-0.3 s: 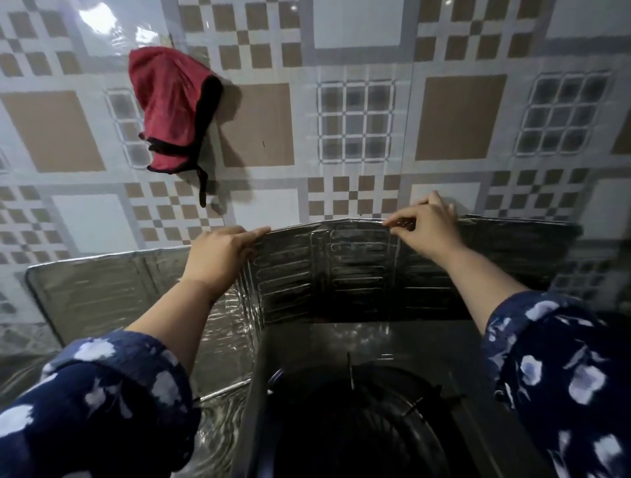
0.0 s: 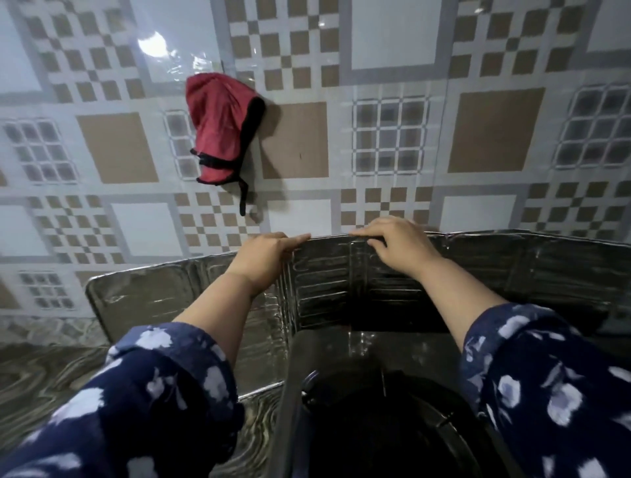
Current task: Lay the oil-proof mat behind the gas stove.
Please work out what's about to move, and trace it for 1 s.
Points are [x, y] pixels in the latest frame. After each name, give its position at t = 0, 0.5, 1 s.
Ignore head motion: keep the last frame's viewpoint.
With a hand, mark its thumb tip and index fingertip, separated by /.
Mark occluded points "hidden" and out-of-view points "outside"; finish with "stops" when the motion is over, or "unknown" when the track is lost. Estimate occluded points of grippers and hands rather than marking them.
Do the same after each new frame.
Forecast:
silver foil folding splash guard: [360, 283] [357, 285] [381, 279]
left hand: [282, 249]/[308, 227] [229, 252]/[258, 237] [290, 247]/[305, 237]
right hand: [370, 239]/[350, 227] [343, 245]/[322, 231] [374, 236]/[352, 224]

